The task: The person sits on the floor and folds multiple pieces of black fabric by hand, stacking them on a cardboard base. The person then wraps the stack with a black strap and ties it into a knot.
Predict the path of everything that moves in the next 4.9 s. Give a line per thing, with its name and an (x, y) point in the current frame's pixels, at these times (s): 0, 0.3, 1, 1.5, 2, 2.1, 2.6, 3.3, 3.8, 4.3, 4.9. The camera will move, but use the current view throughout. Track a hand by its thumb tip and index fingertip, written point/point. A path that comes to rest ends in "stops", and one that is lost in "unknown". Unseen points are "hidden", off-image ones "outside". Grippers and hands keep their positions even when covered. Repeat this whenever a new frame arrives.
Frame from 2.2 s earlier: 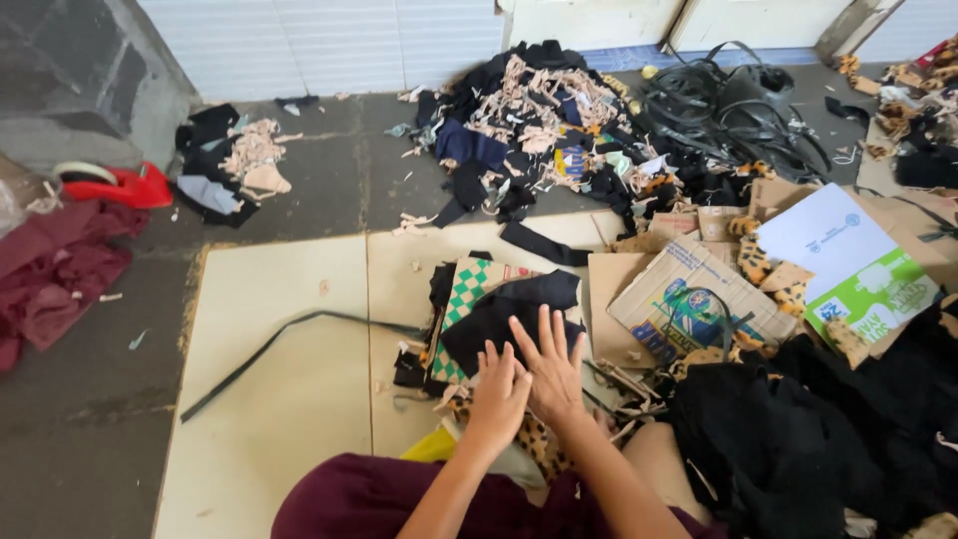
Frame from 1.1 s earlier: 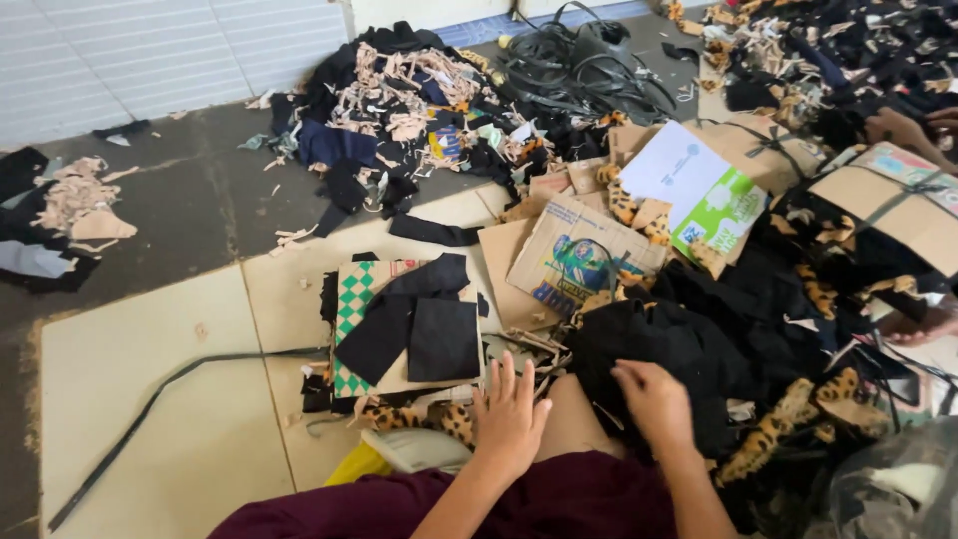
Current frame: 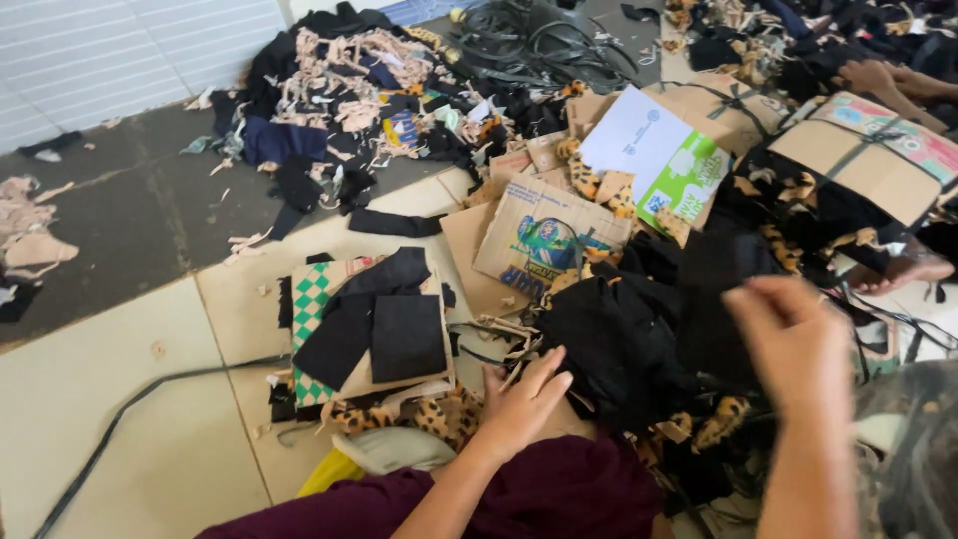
long black fabric piece: (721, 307) (540, 372) (475, 383) (532, 383) (420, 442) (427, 440) (401, 383) (337, 339) (304, 342) (306, 349) (347, 327)
left hand: (565, 380)/(561, 355) (516, 375)/(537, 366) (466, 411)/(479, 391) (442, 420)/(458, 396) (414, 436)/(418, 453) (411, 442)/(427, 436) (362, 411)/(374, 409) (304, 352)/(312, 353) (266, 372)/(280, 369) (272, 379)/(271, 348) (291, 326)/(294, 297)
right hand: (738, 301)/(751, 289) (551, 412)/(538, 386) (485, 419)/(477, 395) (552, 375)/(544, 358) (437, 473)/(416, 444) (445, 442)/(444, 442) (360, 347)/(369, 336) (299, 276)/(307, 266) (269, 395)/(252, 352) (309, 368)/(310, 359) (342, 295)/(349, 291)

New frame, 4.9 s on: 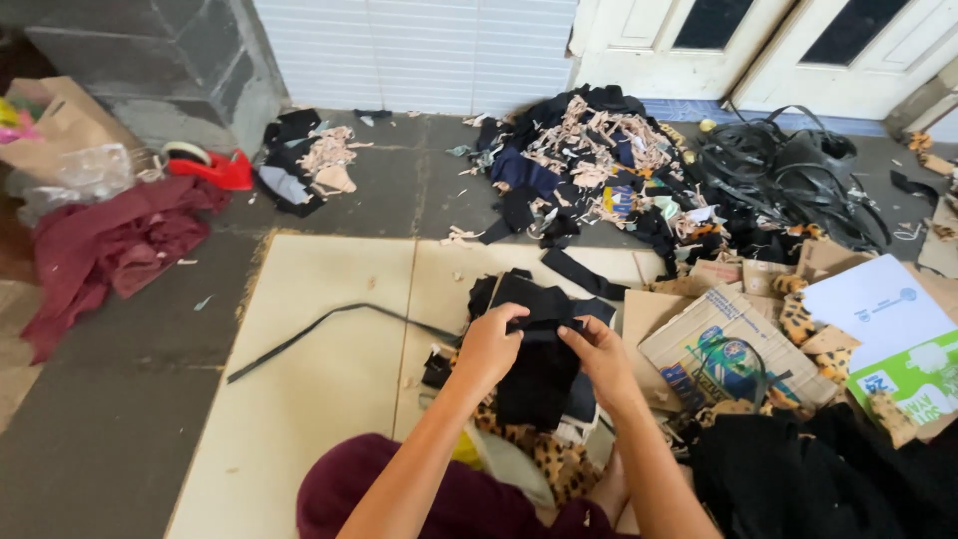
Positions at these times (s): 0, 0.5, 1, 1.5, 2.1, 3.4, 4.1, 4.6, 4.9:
folded black fabric piece: hidden hidden hidden hidden hidden (642, 456) (538, 450) (527, 443) (534, 436)
left hand: (518, 334)/(528, 312) (536, 297)/(546, 284) (560, 332)/(548, 311) (565, 377)/(546, 343) (686, 511)/(670, 465) (610, 430)/(638, 463) (508, 412)/(548, 424) (490, 405)/(532, 415) (501, 399)/(540, 404)
right hand: (558, 330)/(564, 330) (579, 302)/(586, 312) (542, 342)/(543, 310) (545, 349)/(556, 315) (720, 507)/(750, 494) (621, 529)/(621, 506) (592, 455)/(569, 447) (529, 499)/(519, 469) (589, 443)/(569, 427)

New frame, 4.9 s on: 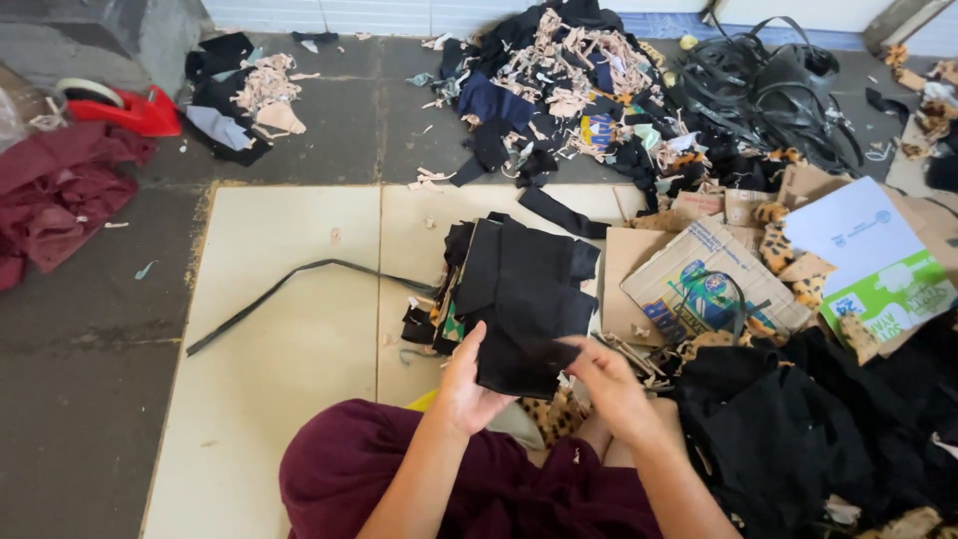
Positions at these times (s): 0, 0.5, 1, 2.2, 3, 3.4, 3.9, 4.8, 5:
folded black fabric piece: (518, 359) (495, 352) (494, 347) (505, 279) (486, 301) stops
narrow black fabric strip: hidden (608, 302) (581, 279) (588, 266) stops
left hand: (482, 327)/(522, 328) (459, 320)/(488, 325) (461, 320)/(491, 321) (400, 337)/(428, 321) (505, 301)/(485, 285) (525, 345)/(500, 311) (639, 416)/(629, 370) (538, 362)/(577, 399) (518, 359)/(563, 385)
right hand: (572, 362)/(552, 349) (627, 276)/(614, 277) (595, 227)/(594, 224) (492, 307)/(489, 289) (494, 282)/(499, 254) (510, 303)/(519, 267) (696, 450)/(717, 430) (652, 445)/(641, 428) (620, 428)/(622, 422)

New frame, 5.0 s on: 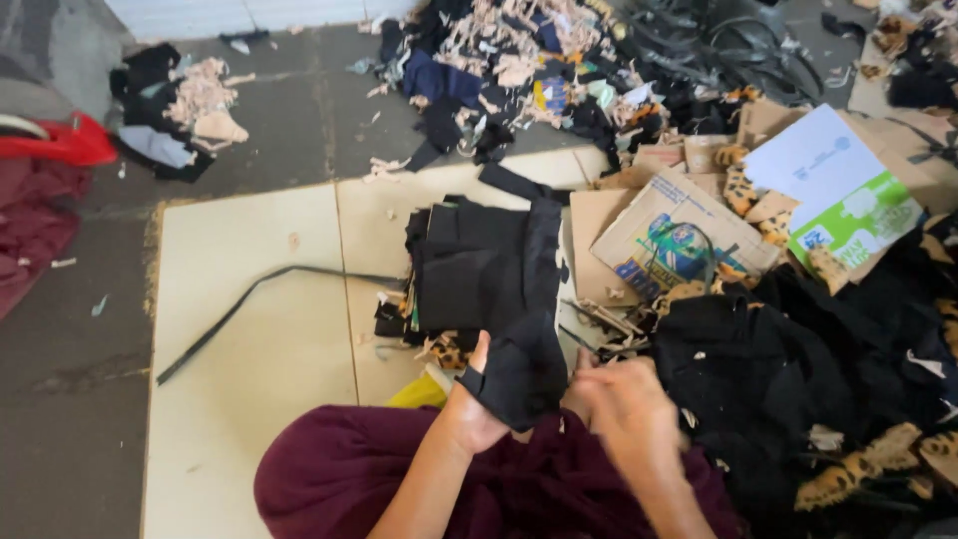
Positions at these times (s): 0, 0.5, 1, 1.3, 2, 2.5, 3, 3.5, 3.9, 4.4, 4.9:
small black fabric piece: (519, 374) (550, 334) (489, 265) (492, 273) (516, 274) stops
bunch of black fabric scraps: hidden hidden hidden hidden hidden hidden hidden hidden hidden (852, 424) (569, 419)
left hand: (483, 337)/(530, 355) (471, 335)/(514, 324) (450, 336)/(492, 328) (450, 329)/(495, 325) (453, 333)/(493, 329) (499, 320)/(490, 297) (504, 322)/(480, 296) (573, 363)/(557, 317) (584, 384)/(569, 342) (585, 381)/(586, 358) (521, 342)/(581, 344)
right hand: (586, 388)/(586, 382) (587, 329)/(570, 319) (524, 228)/(509, 239) (500, 258)/(491, 241) (526, 301)/(511, 277) (494, 289)/(499, 255) (480, 279)/(480, 248) (666, 364)/(666, 338) (719, 392)/(724, 385) (945, 407)/(889, 375) (675, 374)/(658, 362)

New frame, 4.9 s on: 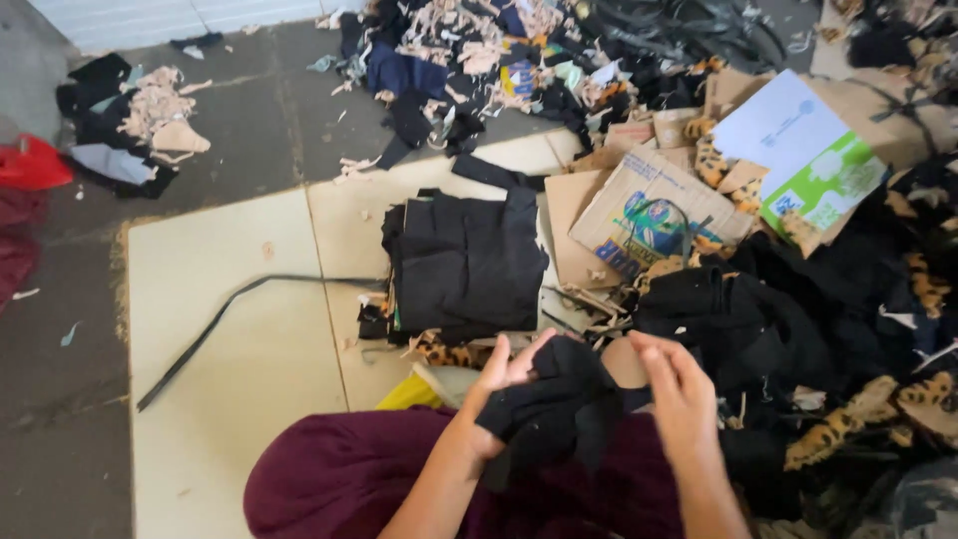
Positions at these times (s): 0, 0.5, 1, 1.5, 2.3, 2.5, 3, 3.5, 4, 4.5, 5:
bunch of black fabric scraps: (554, 407) (574, 386) (518, 396) (495, 377) (471, 359) (465, 355) (451, 345) (447, 320) (426, 324) (422, 310) (445, 317)
black fabric scrap with gray thread: hidden hidden hidden hidden (505, 135) (467, 191) (452, 229) (421, 245) stops
left hand: (501, 336)/(560, 333) (487, 336)/(543, 333) (493, 342)/(537, 344) unknown
right hand: (651, 355)/(635, 344) (636, 346)/(632, 344) (580, 396)/(565, 387) (579, 369)/(564, 361) (528, 129)/(526, 114) (484, 177)/(480, 168) (491, 229)/(489, 209) (491, 280)/(483, 272) (442, 307)/(445, 300) (444, 346)/(419, 326) (523, 178)/(500, 174)

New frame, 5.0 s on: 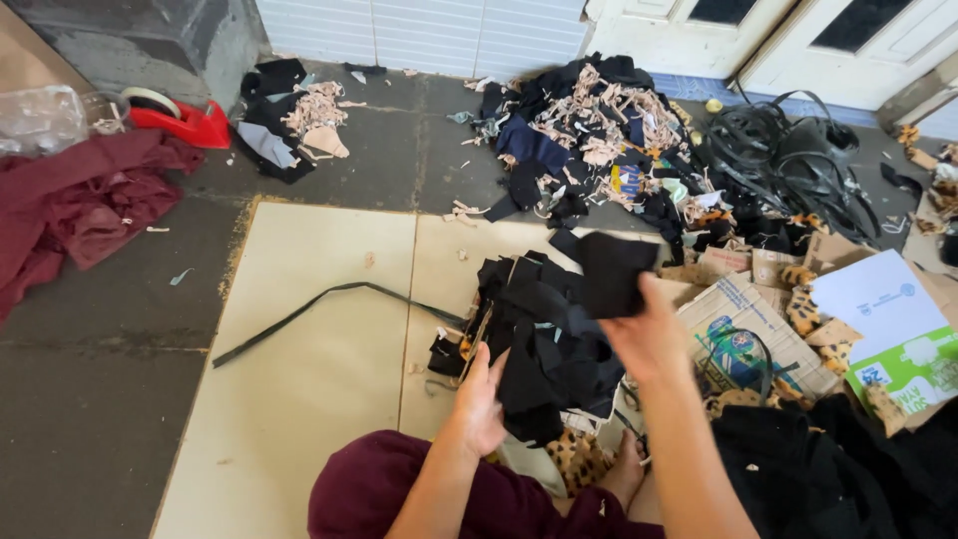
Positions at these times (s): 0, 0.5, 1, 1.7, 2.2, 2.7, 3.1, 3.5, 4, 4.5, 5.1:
bunch of black fabric scraps: (531, 386) (522, 381) (537, 389) (545, 411) (525, 407) (531, 399) (574, 335) (558, 314) stops
squarish black fabric scrap: (615, 274) (547, 282) (557, 295) (557, 295) (557, 295) (557, 295) hidden hidden hidden hidden hidden
black fabric scrap: hidden hidden hidden (639, 365) (628, 331) (704, 372) (704, 372) hidden hidden hidden hidden
left hand: (482, 346)/(530, 348) (473, 340)/(519, 342) (491, 346)/(539, 350) (497, 359)/(550, 359) (464, 359)/(521, 351) (484, 346)/(539, 343) (531, 303)/(565, 298) (555, 327)/(535, 310) (549, 362)/(531, 335) (472, 352)/(459, 336) (480, 346)/(463, 323)
right hand: (649, 282)/(624, 271) (564, 293)/(589, 260) (571, 327)/(577, 303) (612, 360)/(591, 355) (631, 305)/(612, 306) (550, 372)/(537, 359) (592, 314)/(599, 313) (573, 332)/(585, 299) (548, 347)/(563, 318) (534, 398)/(515, 365) (565, 330)/(583, 300)

